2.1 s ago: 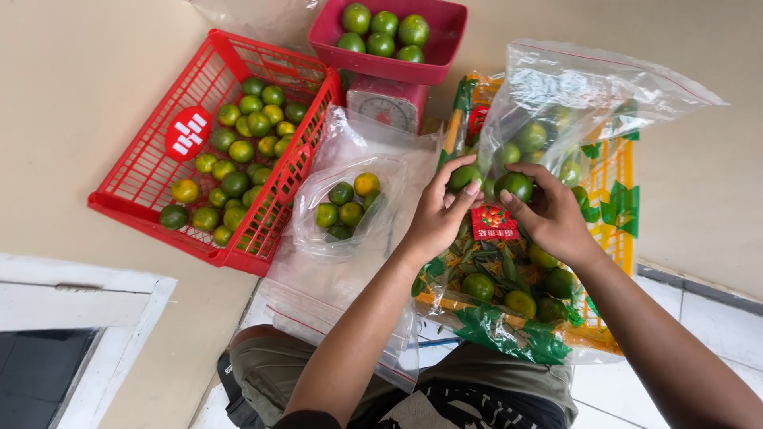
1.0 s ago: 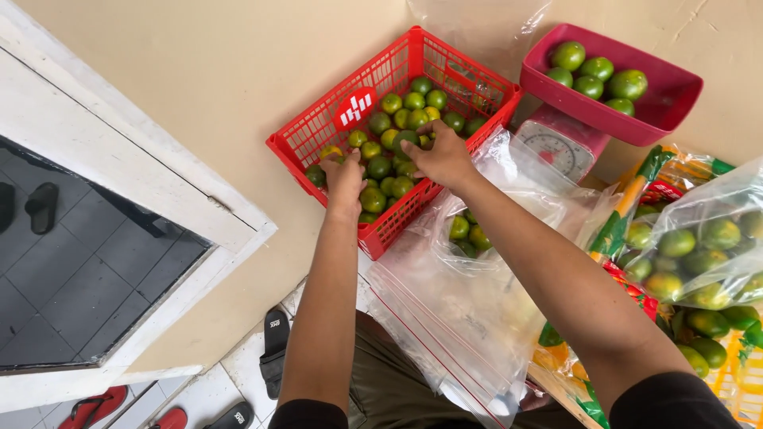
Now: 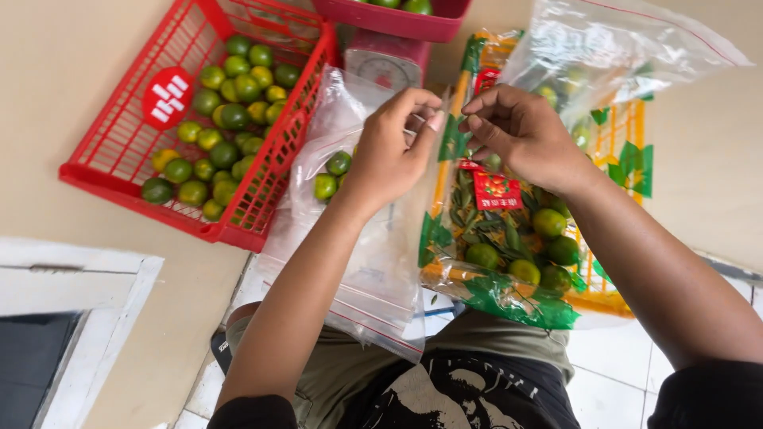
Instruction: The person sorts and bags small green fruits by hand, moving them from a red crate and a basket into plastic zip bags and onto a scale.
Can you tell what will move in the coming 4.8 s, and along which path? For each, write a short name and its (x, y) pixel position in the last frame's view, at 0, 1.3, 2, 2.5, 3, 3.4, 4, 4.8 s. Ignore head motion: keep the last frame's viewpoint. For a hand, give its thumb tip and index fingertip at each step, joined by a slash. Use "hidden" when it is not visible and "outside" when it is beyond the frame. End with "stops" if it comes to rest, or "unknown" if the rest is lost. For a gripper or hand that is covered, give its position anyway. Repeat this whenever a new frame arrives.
green citrus fruit: (482, 256) (518, 200) (503, 159) (485, 141) (286, 128) (200, 138) (209, 150) (223, 171)
yellow-green citrus fruit: (550, 222) (540, 184) (537, 169) (526, 154) (345, 136) (225, 120) (230, 137) (230, 137)
left hand: (437, 118)/(439, 106) (528, 217)/(508, 188) (497, 156)/(500, 127) (489, 145)/(483, 105) (272, 120)/(274, 107) (179, 128)/(188, 139) (196, 128)/(205, 127) (312, 96)/(311, 85)
right hand: (472, 123)/(466, 114) (538, 205)/(532, 163) (523, 186)/(531, 150) (515, 172)/(518, 134) (346, 149)/(342, 113) (220, 119)/(230, 106) (232, 112)/(218, 106) (341, 87)/(337, 74)

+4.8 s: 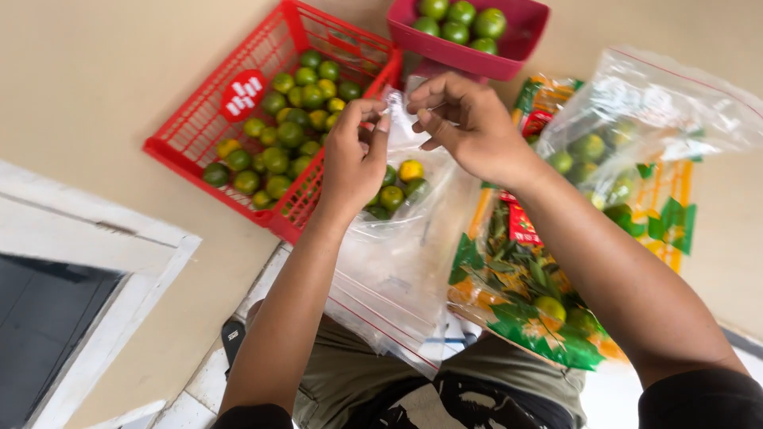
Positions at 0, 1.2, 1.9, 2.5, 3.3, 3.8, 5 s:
green citrus fruit: (548, 312) hidden (531, 287) (531, 283) (552, 219) (556, 223) (348, 143)
green citrus fruit: (581, 323) (551, 324) (558, 303) (564, 282) (590, 233) (587, 235) (441, 165)
left hand: (386, 121)/(385, 111) (503, 302)/(499, 301) (517, 308)/(516, 263) (523, 300)/(533, 254) (551, 201)/(560, 203) (550, 206)/(566, 207) (363, 155)/(354, 123)
right hand: (417, 116)/(414, 104) (581, 336)/(554, 307) (582, 332)/(565, 302) (563, 299)/(561, 261) (586, 230)/(582, 215) (577, 242)/(584, 218) (434, 185)/(438, 152)

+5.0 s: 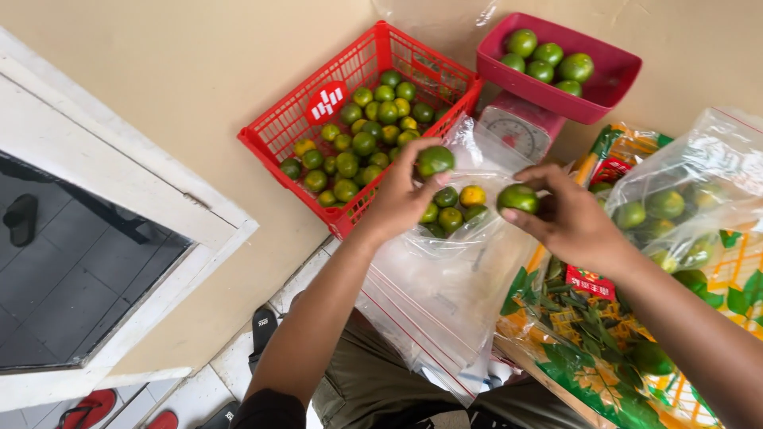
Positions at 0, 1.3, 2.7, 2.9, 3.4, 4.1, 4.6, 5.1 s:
green citrus fruit: (435, 162) hidden (345, 181) (345, 181) (345, 181) (345, 181) (345, 181) hidden
green citrus fruit: (517, 200) hidden (367, 159) (367, 159) (367, 159) (367, 159) (367, 159) hidden
green citrus fruit: hidden hidden (628, 329) (620, 333) (619, 283) (604, 265) (430, 189) hidden
green citrus fruit: hidden hidden hidden (633, 349) (647, 309) (636, 291) (501, 219) (372, 149)
left hand: (447, 175)/(443, 145) (416, 143)/(417, 135) (615, 335)/(635, 307) (606, 345)/(635, 326) (616, 296)/(625, 271) (596, 266)/(613, 241) (447, 201)/(443, 172) (337, 177)/(325, 160)
right hand: (507, 217)/(517, 187) (613, 199)/(607, 190) (639, 348)/(657, 321) (631, 364)/(644, 342) (631, 317)/(647, 295) (628, 315)/(640, 270) (493, 241)/(490, 198) (368, 166)/(365, 137)

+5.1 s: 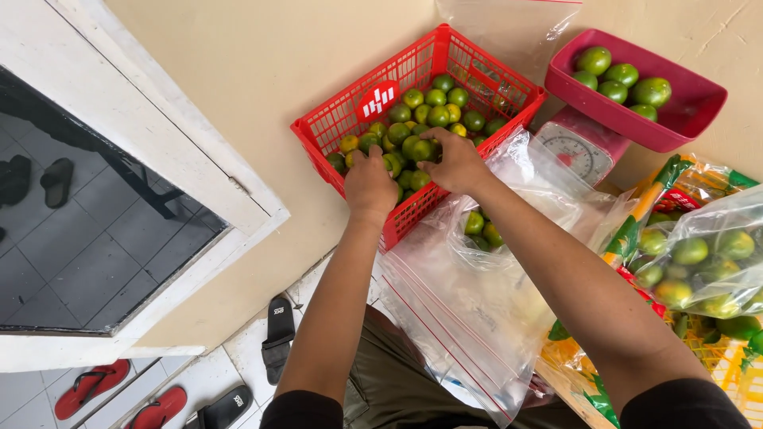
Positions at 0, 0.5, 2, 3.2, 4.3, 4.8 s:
green citrus fruit: (423, 150) (415, 164) stops
yellow-green citrus fruit: hidden hidden hidden hidden (688, 357) (664, 359)
yellow-green citrus fruit: hidden hidden hidden hidden (706, 393) (676, 401)
large zip bag of green fruit: (706, 253) (706, 253) (706, 253) (741, 257) (728, 251) (737, 247)
left hand: (387, 175)/(377, 156) (402, 162)/(400, 150) (699, 360)/(717, 348) (697, 334)/(736, 273) (680, 316)/(690, 284) (654, 375)/(685, 350)
right hand: (422, 167)/(421, 138) (487, 177)/(479, 164) (727, 403)/(742, 383) (760, 385)/outside (692, 381)/(700, 342) (660, 405)/(666, 372)

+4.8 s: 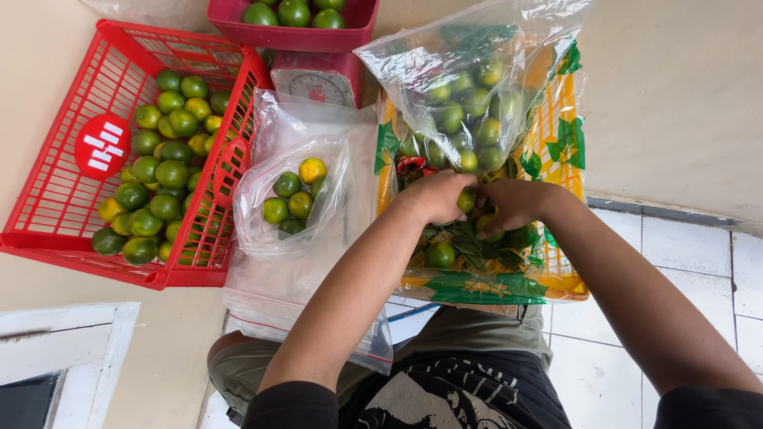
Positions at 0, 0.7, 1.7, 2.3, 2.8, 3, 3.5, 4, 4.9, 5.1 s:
yellow-green citrus fruit: (465, 200) (424, 152) (128, 165) hidden hidden hidden hidden hidden hidden hidden
yellow-green citrus fruit: (489, 225) (473, 157) (231, 160) (169, 188) stops
large zip bag of green fruit: (471, 89) (471, 89) (471, 89) (471, 89) (471, 89) (471, 89) (471, 89) (454, 71) (463, 48) (459, 46)
left hand: (463, 218)/(475, 182) (432, 133)/(437, 135) (123, 164)/(110, 143) (141, 189)/(114, 180) (139, 174)/(116, 157) (272, 154)/(268, 129) (467, 200)/(488, 163) (478, 186)/(487, 111) (452, 86)/(458, 79) (479, 111)/(506, 96)
right hand: (476, 238)/(477, 207) (468, 152)/(459, 146) (232, 186)/(207, 140) (161, 150)/(142, 143) (270, 143)/(252, 134) (391, 155)/(387, 160) (487, 194)/(478, 158) (502, 154)/(483, 95) (510, 142)/(514, 69) (506, 137)/(496, 69)

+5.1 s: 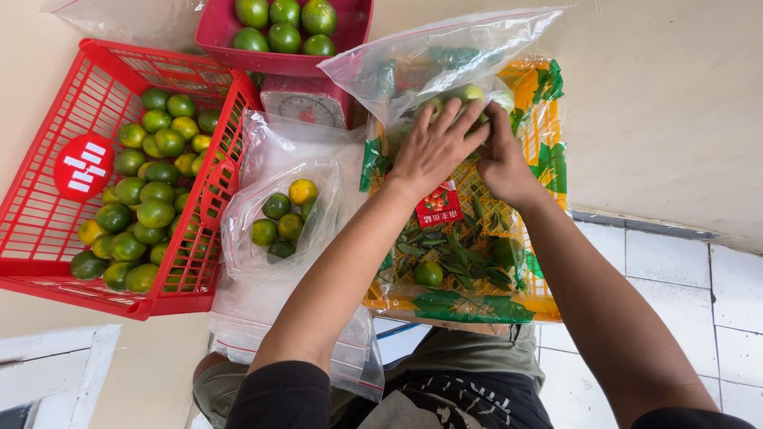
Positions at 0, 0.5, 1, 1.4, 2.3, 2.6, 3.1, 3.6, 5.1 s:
large zip bag of green fruit: (439, 74) (428, 59) (426, 70) (432, 64) (423, 67) (417, 67) (416, 74) (418, 74) (416, 66)
green citrus fruit: (448, 162) (448, 162) (441, 172) (441, 167) (451, 255) stops
green citrus fruit: hidden hidden hidden hidden (478, 107) (469, 112) (458, 117) (431, 194) (431, 194)
left hand: (458, 140)/(482, 126) (399, 119)/(443, 76) (415, 137)/(474, 126) (422, 134)/(455, 117) (387, 161)/(430, 115) (431, 157)/(444, 99) (427, 153)/(432, 113) (424, 141)/(431, 118) (425, 144)/(423, 108)
right hand: (483, 167)/(472, 103) (484, 149)/(461, 127) (422, 181)/(438, 141) (430, 164)/(449, 131) (490, 159)/(490, 110) (465, 169)/(435, 126) (470, 154)/(472, 106) (469, 151)/(458, 129) (456, 172)/(450, 163)

